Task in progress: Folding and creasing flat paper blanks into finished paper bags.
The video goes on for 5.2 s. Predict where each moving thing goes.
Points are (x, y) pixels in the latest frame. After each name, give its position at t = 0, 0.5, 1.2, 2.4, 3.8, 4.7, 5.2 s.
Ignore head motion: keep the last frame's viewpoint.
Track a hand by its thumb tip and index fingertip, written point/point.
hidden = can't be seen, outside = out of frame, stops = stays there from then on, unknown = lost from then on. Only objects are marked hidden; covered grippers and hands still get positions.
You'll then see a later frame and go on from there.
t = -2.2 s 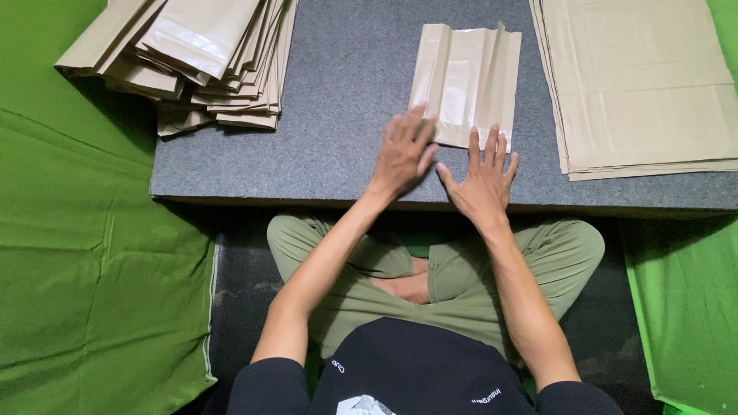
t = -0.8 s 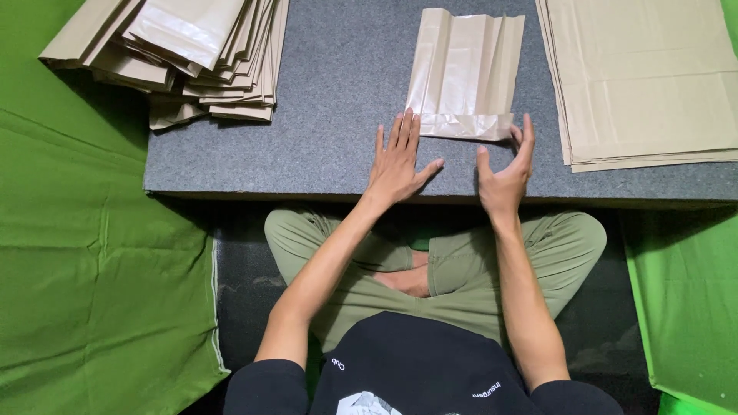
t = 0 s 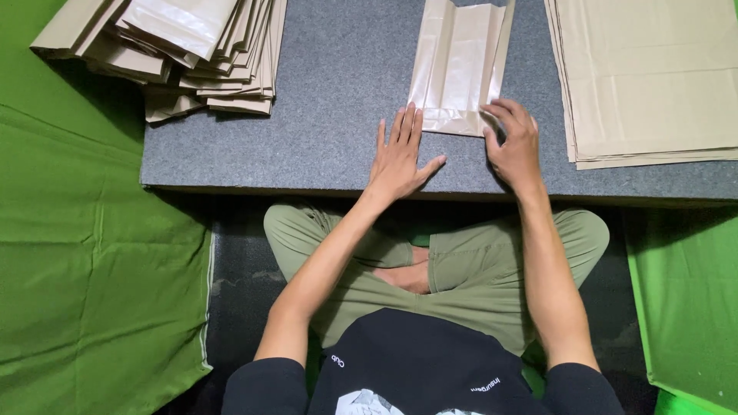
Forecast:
creased brown paper bag blank: (461, 67) (457, 66) (457, 66) (464, 80) (459, 89) stops
left hand: (444, 158)/(419, 113) (447, 161)/(428, 107) (457, 145)/(452, 107) (458, 152)/(445, 148) (457, 149)/(455, 134) (463, 130)/(464, 130) (389, 102)/(398, 90)
right hand: (486, 128)/(482, 108) (480, 129)/(478, 103) (479, 131)/(477, 102) (523, 122)/(515, 93) (509, 148)/(497, 126) (489, 149)/(493, 133) (487, 148)/(484, 145)

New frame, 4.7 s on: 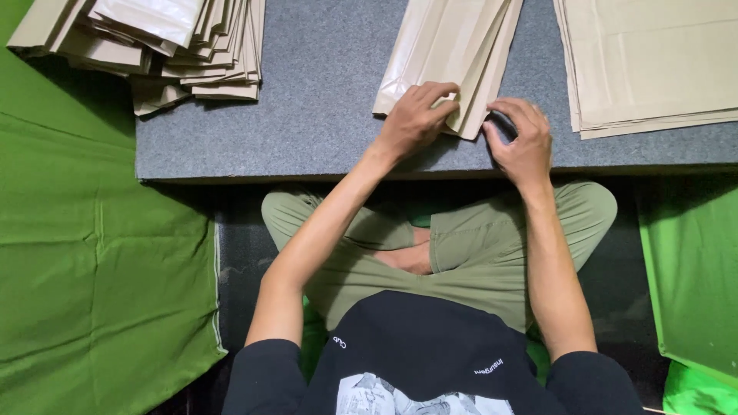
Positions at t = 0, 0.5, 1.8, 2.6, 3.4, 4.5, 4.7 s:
creased brown paper bag blank: (450, 60) (449, 63) (417, 75) (419, 74) (419, 76) (421, 65) (422, 65)
left hand: (455, 106)/(457, 105) (374, 79)/(382, 66) (306, 146)/(313, 132) (342, 139)/(332, 131) (337, 147)/(320, 122) (339, 145)/(324, 112) (336, 160)/(324, 142)
right hand: (485, 124)/(488, 107) (482, 122)/(479, 120) (521, 130)/(515, 118) (526, 133)/(515, 90) (523, 131)/(513, 91) (356, 151)/(349, 136) (360, 146)/(351, 132)

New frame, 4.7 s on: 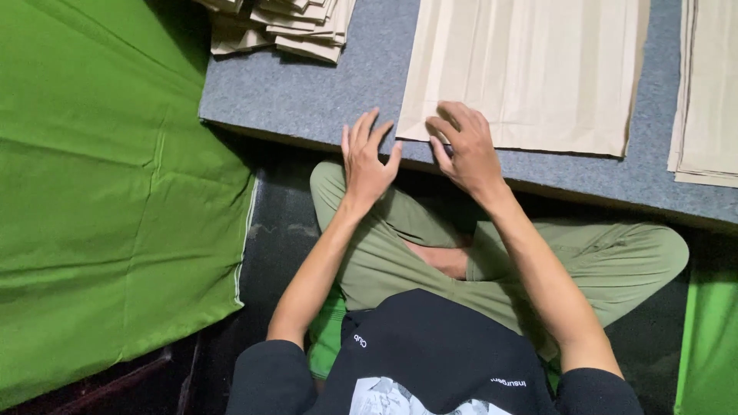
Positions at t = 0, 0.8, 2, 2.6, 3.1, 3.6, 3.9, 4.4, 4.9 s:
left hand: (400, 145)/(392, 123) (432, 145)/(430, 128) (423, 126)/(420, 96) (440, 112)/(436, 81) (436, 112)/(435, 104) (408, 130)/(410, 127) (411, 124)/(400, 93) (414, 119)/(405, 100) (408, 124)/(398, 98)
right hand: (432, 137)/(428, 121) (437, 136)/(433, 117) (443, 136)/(434, 112) (452, 131)/(447, 102) (457, 131)/(450, 102) (447, 133)/(439, 114) (433, 137)/(425, 121) (431, 137)/(421, 120) (431, 139)/(421, 112)

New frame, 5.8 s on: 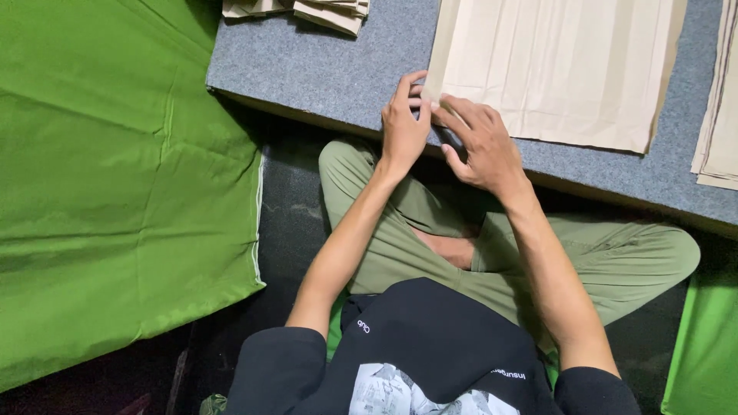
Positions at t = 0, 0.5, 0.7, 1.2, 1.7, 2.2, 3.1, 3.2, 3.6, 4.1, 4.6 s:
creased brown paper bag blank: (555, 65) (550, 58) (550, 57) (548, 54) (545, 60) (543, 66) (536, 56) (537, 56) (534, 57) stops
left hand: (427, 106)/(424, 73) (426, 82)/(420, 64) (443, 40)/(431, 21) (435, 15)/outside outside outside (596, 140)/(619, 129) (593, 140)/(623, 127) (585, 145)/(618, 142) (576, 145)/(611, 143) (582, 139)/(621, 120)
right hand: (446, 148)/(435, 106) (444, 155)/(431, 114) (444, 157)/(432, 115) (443, 160)/(431, 114) (441, 164)/(429, 116) (440, 168)/(429, 121) (624, 169)/(638, 150) (628, 171)/(637, 152) (626, 165)/(634, 148) (633, 165)/(631, 146) (619, 149)/(625, 130)

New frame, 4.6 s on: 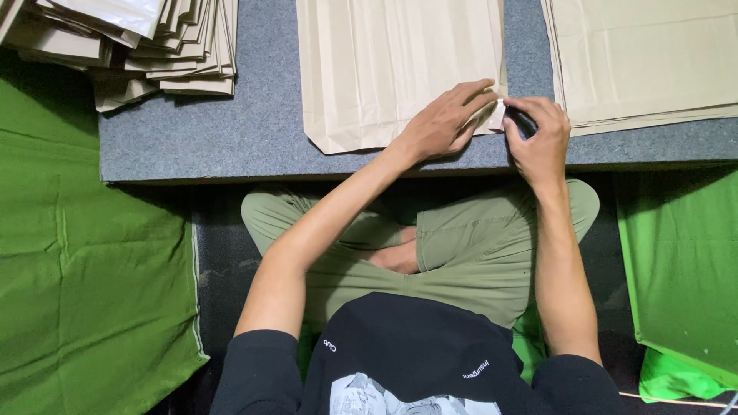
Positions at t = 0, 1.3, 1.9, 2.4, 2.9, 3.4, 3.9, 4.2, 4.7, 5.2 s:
left hand: (475, 119)/(500, 94) (476, 122)/(479, 109) (483, 128)/(488, 118) (470, 127)/(484, 113) (475, 120)/(485, 107) stops
right hand: (508, 119)/(505, 102) (504, 111)/(508, 105) (514, 96)/(519, 104) (510, 97)/(524, 78) (510, 98)/(517, 96) (505, 111)/(500, 101) (501, 95)/(504, 93) (497, 111)/(492, 95) (508, 95)/(513, 89) (511, 92)/(509, 90)

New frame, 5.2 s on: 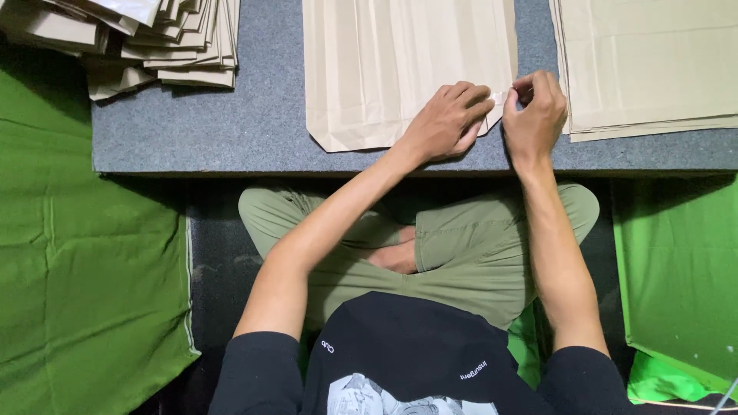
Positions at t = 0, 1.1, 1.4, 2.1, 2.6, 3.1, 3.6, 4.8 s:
left hand: (478, 122)/(489, 104) (481, 118)/(487, 107) (481, 117)/(490, 106) (528, 83)/(529, 54) (518, 59)/(498, 19) (524, 13)/outside outside (313, 141)/(316, 121)
right hand: (519, 92)/(518, 90) (493, 117)/(500, 103) (493, 118)/(501, 96) (498, 124)/(502, 99) (498, 122)/(506, 97) (493, 124)/(501, 96) (494, 124)/(503, 96) (488, 124)/(492, 101)

